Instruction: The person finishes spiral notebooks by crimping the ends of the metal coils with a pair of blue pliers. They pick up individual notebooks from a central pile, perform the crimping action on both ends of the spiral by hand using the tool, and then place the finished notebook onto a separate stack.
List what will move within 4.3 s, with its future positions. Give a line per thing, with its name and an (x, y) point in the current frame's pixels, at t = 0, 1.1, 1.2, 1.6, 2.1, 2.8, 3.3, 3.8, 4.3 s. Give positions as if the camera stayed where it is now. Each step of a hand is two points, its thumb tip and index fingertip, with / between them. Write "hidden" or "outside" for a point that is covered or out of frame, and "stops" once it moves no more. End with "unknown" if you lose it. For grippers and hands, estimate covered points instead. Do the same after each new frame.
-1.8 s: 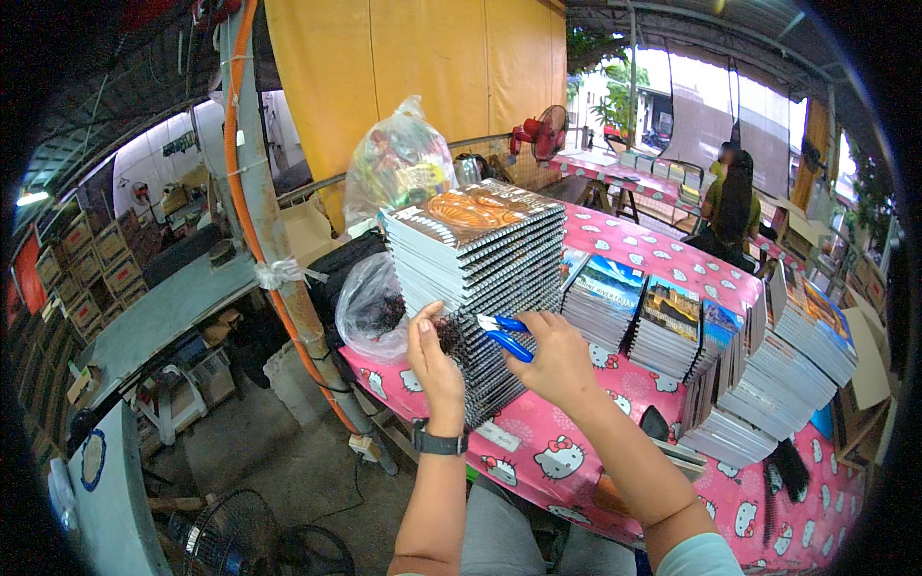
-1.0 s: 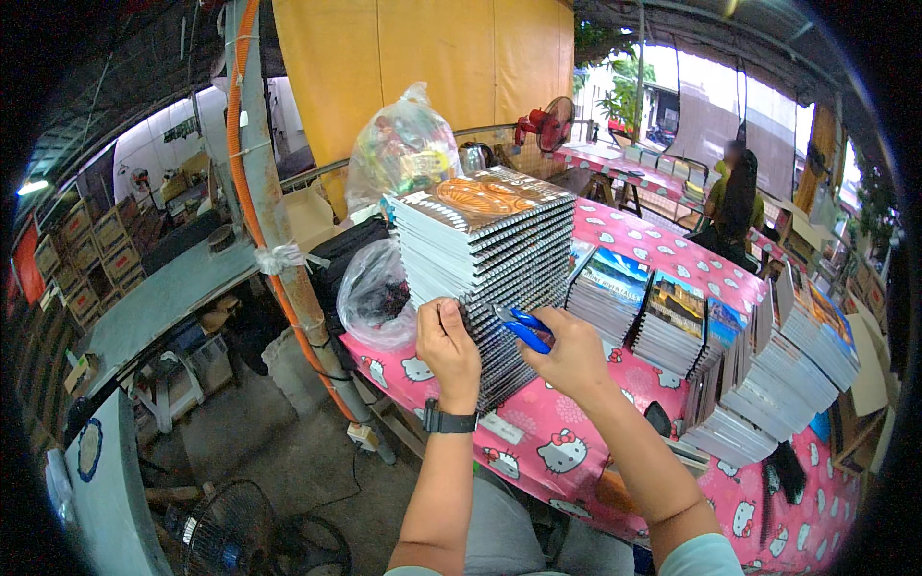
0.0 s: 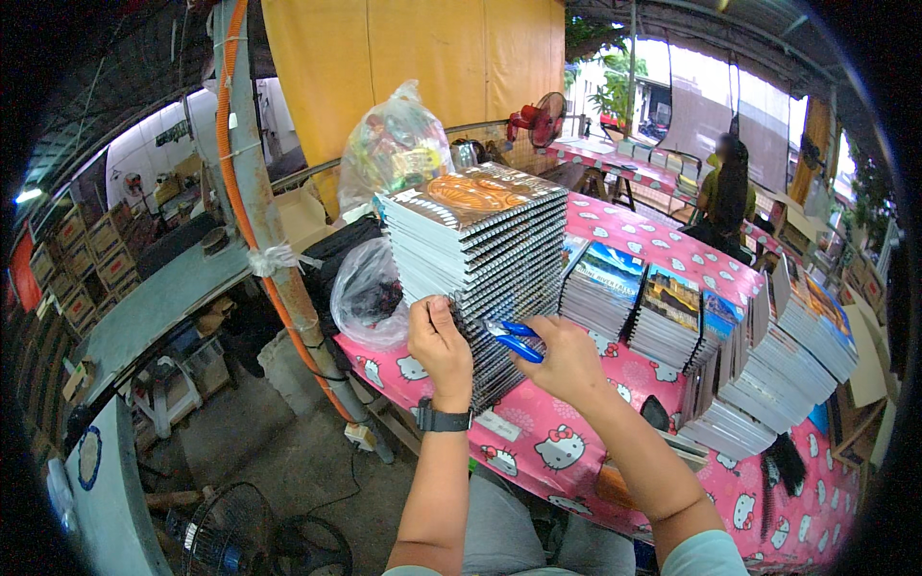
blue-handled pliers: (513, 337) (511, 352) (508, 352) (517, 356) (509, 359) (510, 371) (524, 374) (566, 416) (508, 375)
left hand: (437, 298)/(442, 303) (412, 316)/(423, 331) (430, 330)/(440, 340) (445, 332)/(446, 337) (440, 329)/(443, 337) (434, 328)/(441, 341) (405, 325)/(416, 336) (349, 296)/(362, 294) (458, 366)/(458, 363)
right hand: (519, 353)/(526, 329) (518, 372)/(527, 339) (517, 371)/(525, 338) (518, 374)/(527, 354) (519, 379)/(528, 349) (517, 389)/(526, 371) (526, 392)/(533, 370) (556, 433)/(565, 407) (514, 397)/(526, 365)

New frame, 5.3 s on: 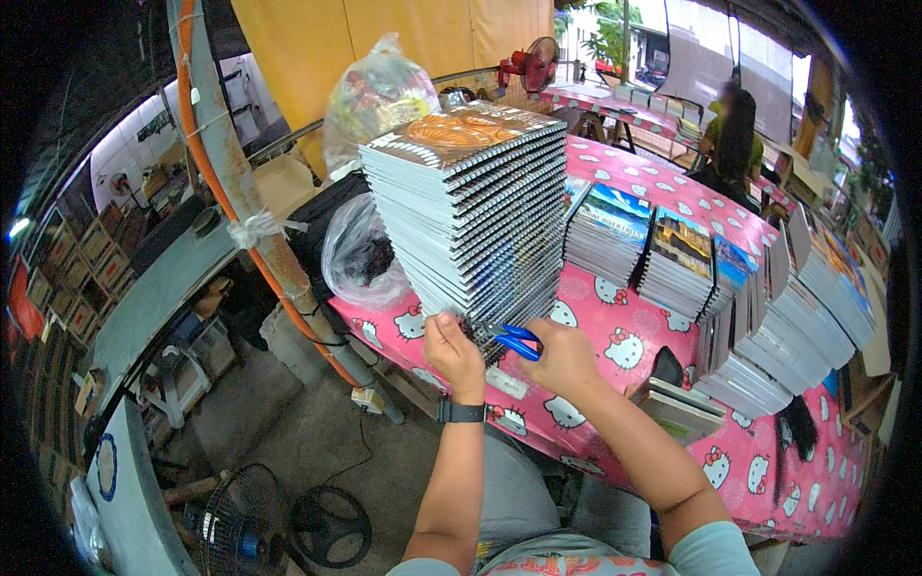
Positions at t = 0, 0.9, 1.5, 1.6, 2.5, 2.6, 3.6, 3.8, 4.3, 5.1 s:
blue-handled pliers: (516, 340) (509, 344) (515, 349) (515, 349) (537, 378) (549, 370) (542, 372) (550, 367) (518, 356) (518, 356)
left hand: (443, 313)/(452, 326) (442, 315)/(449, 327) (425, 315)/(439, 329) (425, 315)/(439, 330) (393, 318)/(387, 308) (472, 343)/(461, 327) (482, 338)/(475, 343) (489, 335)/(487, 339) (452, 340)/(470, 351) (450, 334)/(468, 347)
right hand: (519, 362)/(529, 336) (521, 365)/(527, 334) (520, 365)/(532, 343) (520, 363)/(533, 341) (538, 396)/(546, 367) (544, 392)/(549, 365) (537, 393)/(541, 368) (543, 386)/(549, 362) (524, 372)/(531, 343) (528, 371)/(533, 343)

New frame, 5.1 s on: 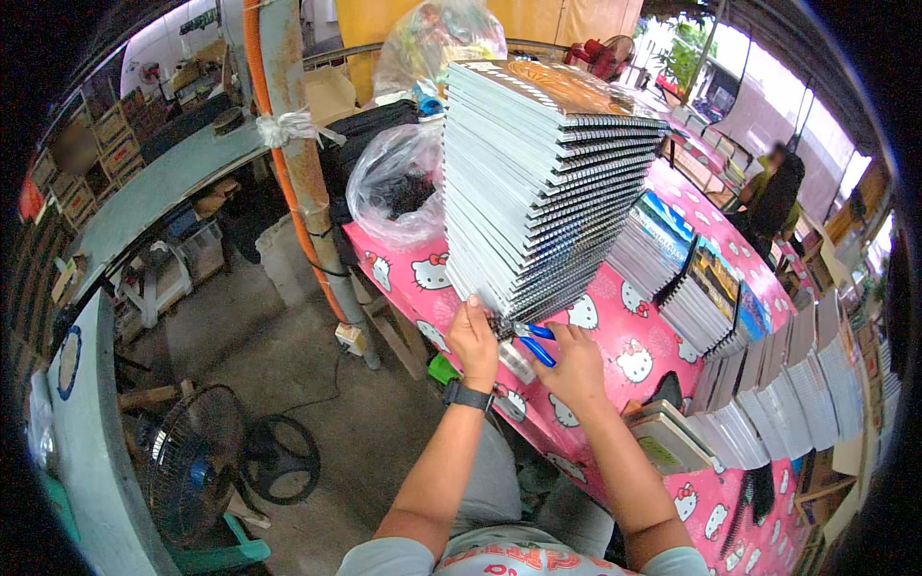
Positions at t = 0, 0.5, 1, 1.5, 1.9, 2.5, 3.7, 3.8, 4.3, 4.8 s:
blue-handled pliers: (533, 338) (558, 353) (548, 340) (546, 342) (536, 366) (536, 378) (537, 347) stops
left hand: (471, 297)/(485, 315) (486, 288)/(492, 304) (479, 277)/(485, 292) (475, 282)/(481, 293) (463, 300)/(471, 318) (459, 306)/(472, 327) (463, 299)/(476, 320) stops
right hand: (539, 356)/(552, 329) (554, 363)/(566, 340) (544, 348)/(554, 332) (543, 355)/(555, 333) (542, 384)/(552, 357) (543, 398)/(552, 365) (542, 364)/(552, 334) (539, 366)/(551, 332) (536, 361)/(547, 333) (537, 360)/(550, 342)

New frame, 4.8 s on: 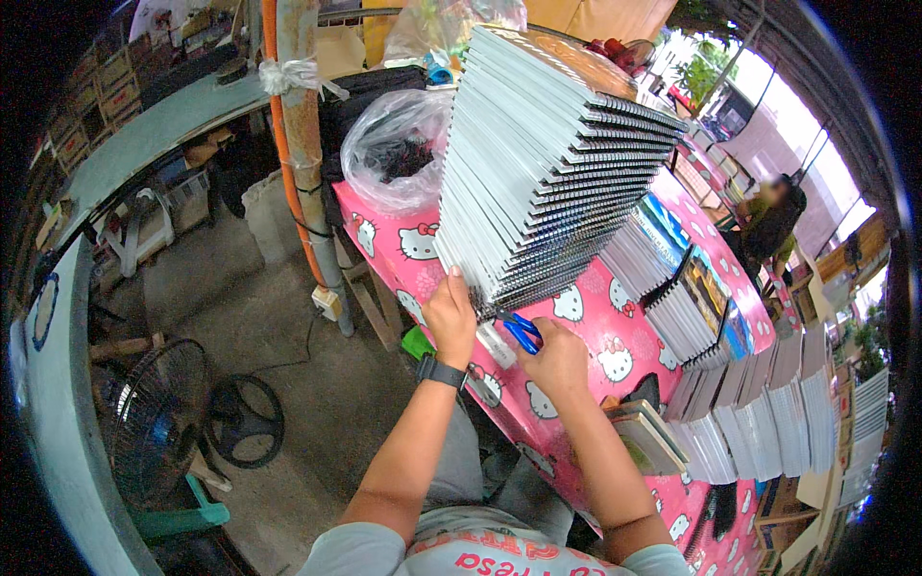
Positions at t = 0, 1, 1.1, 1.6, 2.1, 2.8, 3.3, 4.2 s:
blue-handled pliers: (520, 330) (515, 336) (516, 339) (509, 340) (508, 344) (500, 339) (492, 340) (488, 340)
left hand: (456, 270)/(461, 293) (445, 261)/(452, 287) (426, 254)/(436, 281) (460, 306)/(467, 302) (452, 288)/(458, 299) (448, 284)/(456, 297) stops
right hand: (520, 346)/(535, 329) (519, 352)/(530, 334) (519, 354)/(531, 334) (512, 359)/(526, 332) (507, 363)/(522, 345) (505, 360)/(523, 335) (497, 355)/(514, 339) (500, 357)/(513, 339)

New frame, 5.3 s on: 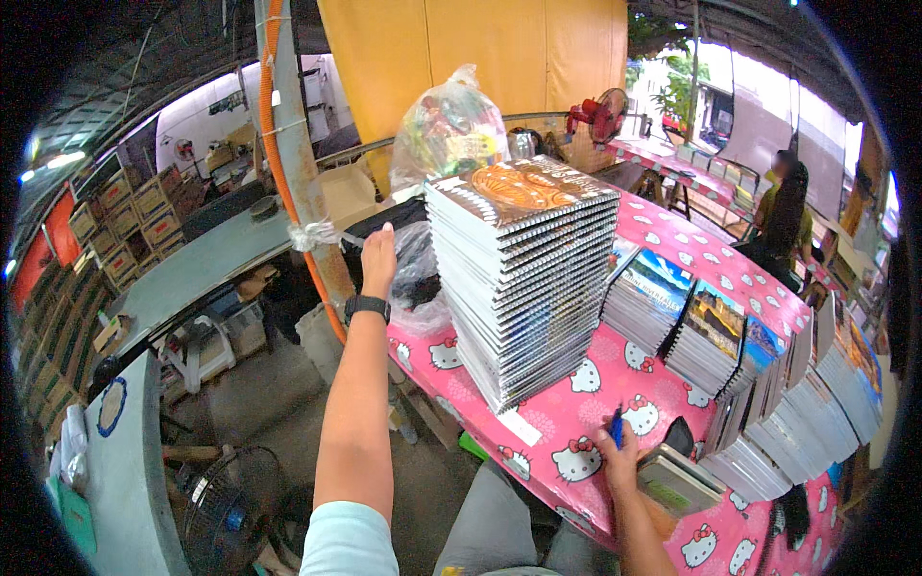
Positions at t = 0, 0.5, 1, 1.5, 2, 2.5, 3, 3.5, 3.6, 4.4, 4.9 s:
blue-handled pliers: (617, 426) (566, 309) (532, 280) (527, 304) (526, 295) (529, 305) (527, 314) (529, 314) (530, 317) (524, 328) (520, 334)
left hand: (390, 227)/(391, 232) (521, 161)/(484, 140) (520, 179)/(479, 145) (529, 249)/(515, 214) (512, 251)/(513, 213) (514, 262)/(515, 208) (510, 270)/(516, 207) (500, 144)/(484, 150) (494, 165)/(475, 164) (503, 280)/(542, 196) (504, 284)/(546, 197)
right hand: (598, 433)/(606, 420) (563, 338)/(574, 286) (538, 313)/(553, 260) (532, 320)/(528, 285) (527, 328)/(538, 279) (524, 335)/(542, 283) (525, 342)/(542, 295) (525, 347)/(544, 294) (526, 349)/(547, 294) (522, 351)/(539, 307) (517, 364)/(534, 316)

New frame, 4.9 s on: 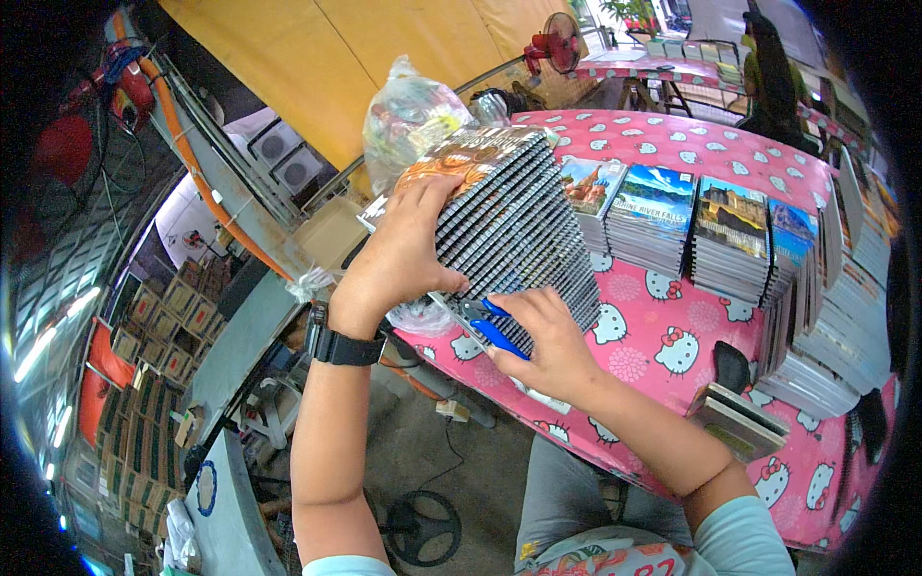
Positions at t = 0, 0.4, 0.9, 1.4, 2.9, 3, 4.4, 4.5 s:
blue-handled pliers: (490, 321) (497, 338) (498, 346) (505, 349) (515, 359) (514, 359) (529, 368) (527, 366)
left hand: (456, 278)/(459, 177) (455, 275)/(457, 178) (456, 276)/(458, 178) (453, 275)/(457, 180) (451, 273)/(453, 179) (451, 273)/(454, 179) (460, 266)/(438, 169) (455, 263)/(410, 165)
right hand: (498, 351)/(498, 298) (495, 346)/(485, 328) (507, 351)/(483, 345) (504, 367)/(500, 327) (519, 382)/(520, 339) (521, 381)/(522, 338) (527, 392)/(520, 363) (528, 390)/(525, 352)

